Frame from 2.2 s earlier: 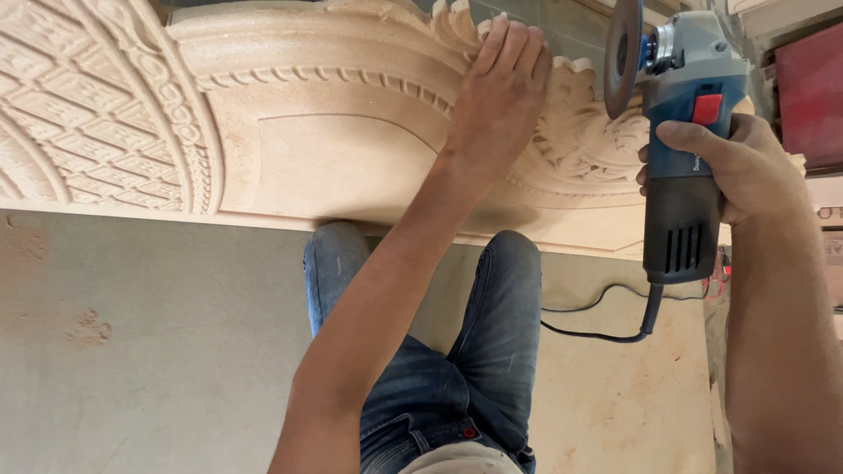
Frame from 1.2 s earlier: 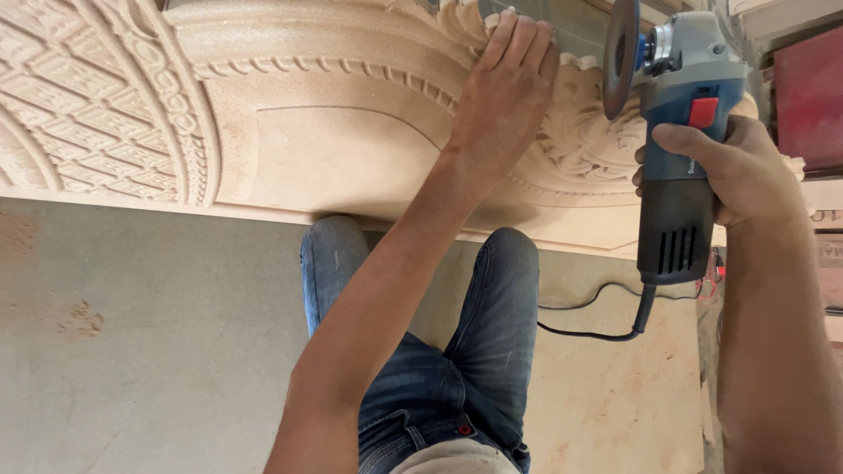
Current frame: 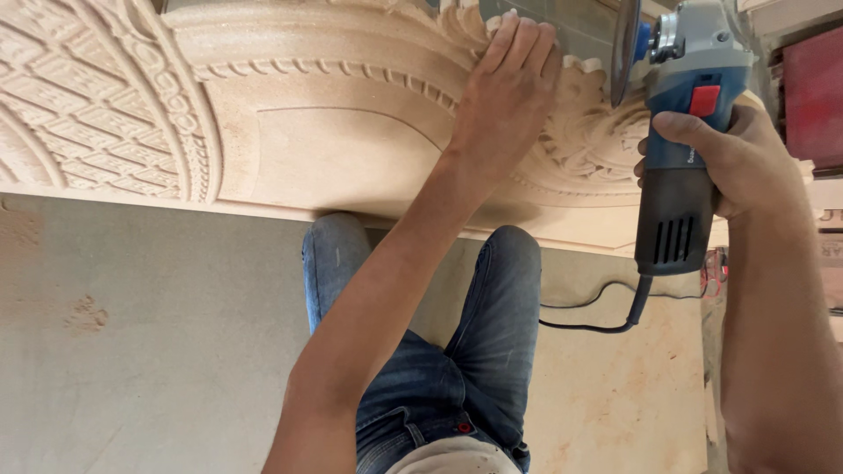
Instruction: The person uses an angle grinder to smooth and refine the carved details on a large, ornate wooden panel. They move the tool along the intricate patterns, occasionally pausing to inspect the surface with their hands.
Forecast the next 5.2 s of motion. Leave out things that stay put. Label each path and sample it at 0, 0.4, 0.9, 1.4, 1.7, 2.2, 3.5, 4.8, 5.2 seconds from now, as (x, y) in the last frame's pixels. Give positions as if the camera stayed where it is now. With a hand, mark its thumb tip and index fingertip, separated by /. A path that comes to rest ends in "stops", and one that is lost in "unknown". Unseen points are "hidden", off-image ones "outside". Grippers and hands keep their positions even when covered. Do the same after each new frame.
blue angle grinder: (684, 132) (725, 135) (714, 150) (717, 143) (709, 143) (694, 140) (690, 131) (683, 129) (679, 130)
carved wooden panel: (395, 126) (410, 123) (424, 128) (410, 122) (411, 125) (401, 124) stops
right hand: (660, 122)/(664, 112) (743, 124)/(714, 103) (803, 123)/(699, 130) (802, 124)/(701, 128) (705, 139)/(687, 121) (684, 135)/(677, 124) (678, 120)/(672, 112) (668, 119)/(667, 109) (677, 110)/(665, 108)

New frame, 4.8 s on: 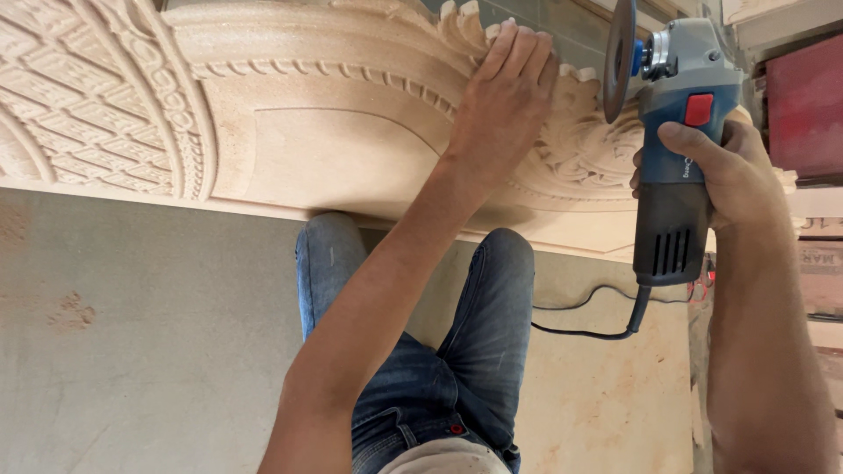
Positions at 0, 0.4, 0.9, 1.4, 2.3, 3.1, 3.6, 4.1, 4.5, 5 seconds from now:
blue angle grinder: (677, 142) (674, 143) (691, 152) (690, 158) (794, 145) (837, 222) outside (812, 43) (699, 43) (687, 55)
carved wooden panel: (395, 126) (397, 126) (417, 134) (424, 135) (427, 136) (570, 184) (554, 167) (436, 133) (421, 124) (420, 124)
left hand: (531, 86)/(541, 44) (533, 87)/(543, 44) (540, 91)/(546, 53) (535, 92)/(547, 52) (543, 94)/(551, 53) (547, 103)/(559, 68) (542, 107)/(553, 66) (536, 103)/(549, 68) (537, 96)/(544, 63) (541, 97)/(548, 67)
right hand: (663, 132)/(663, 122) (672, 124)/(660, 121) (705, 136)/(667, 128) (671, 153)/(654, 138) (806, 139)/(771, 126) outside/(795, 194) outside (793, 103)/(823, 13) (786, 92)/outside (774, 104)/outside

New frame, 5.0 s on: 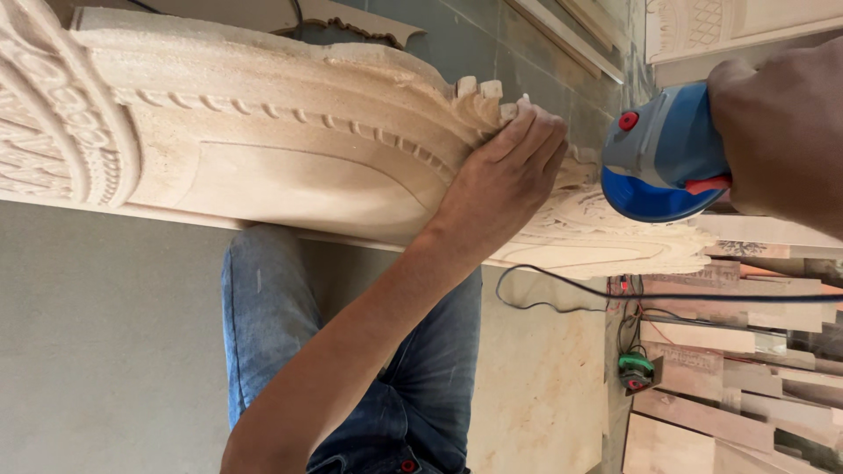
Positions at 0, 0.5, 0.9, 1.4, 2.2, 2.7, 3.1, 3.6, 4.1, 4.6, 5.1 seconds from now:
blue angle grinder: (678, 142) (664, 142) (665, 134) (656, 142) (741, 153) (680, 408) (523, 409) (545, 472) stops
carved wooden panel: (395, 169) (393, 170) (388, 173) (384, 173) (387, 169) (568, 261) (545, 239) (520, 209) (540, 219) (523, 202) (505, 194)
left hand: (530, 160)/(541, 131) (527, 160)/(540, 133) (523, 164)/(539, 133) (527, 164)/(540, 130) (529, 154)/(543, 120) (545, 151)/(548, 118) (536, 124)/(523, 72) (526, 85)/(498, 34) (484, 68)/(541, 26) (459, 35)/outside (459, 39)/outside
right hand: (742, 196)/(758, 89) (739, 199)/(737, 92) (736, 181)/(748, 88) (716, 209)/(732, 98) (692, 193)/(716, 114) (569, 342)/(600, 321) (438, 355)/(451, 355) (461, 322)/(496, 319) (498, 210)/(557, 175) (491, 207)/(548, 162) (499, 206)/(558, 176)

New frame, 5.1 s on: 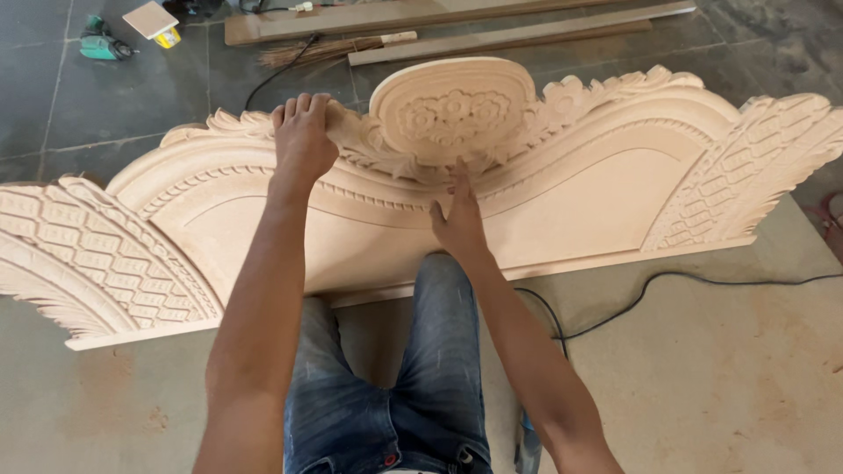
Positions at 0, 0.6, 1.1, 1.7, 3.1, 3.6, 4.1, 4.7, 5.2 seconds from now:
carved wooden panel: (441, 195) (444, 200) (447, 203) (454, 206) (456, 200) (462, 210) (411, 222) (397, 228) (451, 222)
left hand: (320, 136)/(327, 97) (317, 136)/(334, 99) (363, 160)/(366, 123) (383, 179)/(381, 124) (374, 157)/(379, 119) (353, 144)/(352, 122) (212, 203)/(197, 183) (234, 222)/(198, 223) (355, 209)/(321, 210)
right hand: (433, 204)/(461, 159) (434, 149)/(445, 104) (413, 125)/(423, 72) (437, 125)/(442, 73) (440, 127)/(443, 76) (440, 127)/(453, 86) (469, 156)/(483, 117) (478, 134)/(492, 132) (538, 144)/(545, 149)

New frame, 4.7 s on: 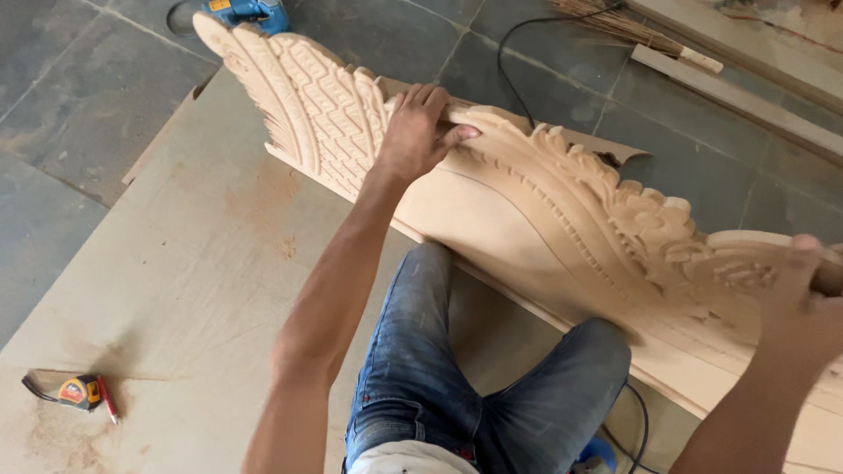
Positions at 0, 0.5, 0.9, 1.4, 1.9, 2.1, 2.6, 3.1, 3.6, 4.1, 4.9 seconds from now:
blue angle grinder: (595, 458) (595, 458) (595, 458) (595, 458) (595, 458) outside outside outside (825, 227) (776, 178) (654, 118)
carved wooden panel: (619, 270) (672, 307) (742, 345) (730, 349) (728, 314) (736, 319) (751, 323) (795, 341) (787, 319) (788, 309) (779, 303)
left hand: (477, 138)/(446, 113) (605, 225)/(572, 199) (739, 294)/(710, 266) (604, 173)/(595, 166) (547, 142)/(575, 127) (550, 147)/(579, 130) (561, 164)/(586, 139) (568, 169)/(592, 142) (568, 168)/(589, 142) (571, 172)/(592, 143) (574, 175)/(592, 141)
right hand: (800, 257)/(806, 262) outside/(835, 319) (800, 292)/(811, 290) (774, 287)/(830, 270) (596, 456)/outside (537, 463)/outside outside/(614, 471) (759, 371)/(675, 324) (745, 298)/(689, 274) (698, 273)/(690, 258) (681, 238)/(696, 234)

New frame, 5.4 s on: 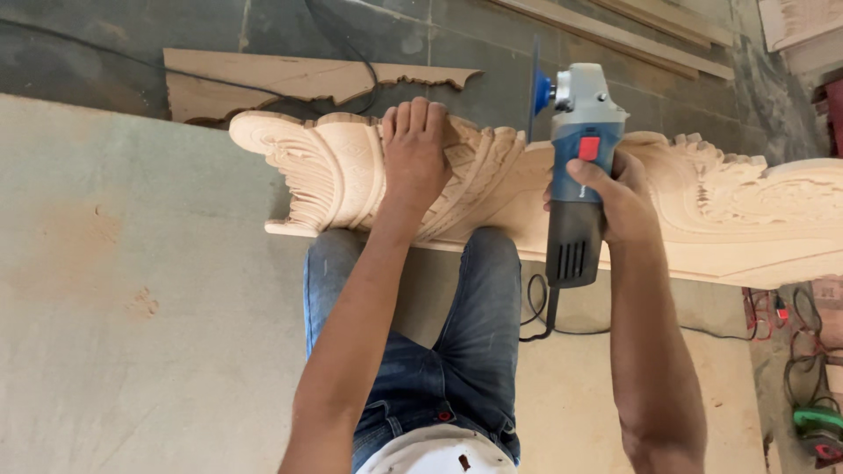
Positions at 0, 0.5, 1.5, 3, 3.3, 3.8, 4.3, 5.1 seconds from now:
blue angle grinder: (580, 174) (580, 181) (557, 177) (605, 341) (600, 331) (589, 305) (580, 293) (568, 287)
carved wooden panel: (645, 211) (654, 212) (665, 215) (628, 198) (630, 200) (634, 195) (612, 194) (605, 193)
left hand: (435, 147)/(443, 112) (435, 147)/(442, 111) (435, 145)/(441, 111) (389, 74)/(410, 30) (387, 84)/(407, 39) (411, 95)/(422, 61) (413, 107)/(423, 75) (410, 114)/(423, 79)
right hand: (572, 168)/(566, 152) (584, 172)/(567, 164) (577, 161)/(566, 149) (541, 295)/(510, 279) (534, 289)/(502, 276) (532, 283)/(500, 266) (525, 282)/(494, 263) (517, 281)/(488, 264)

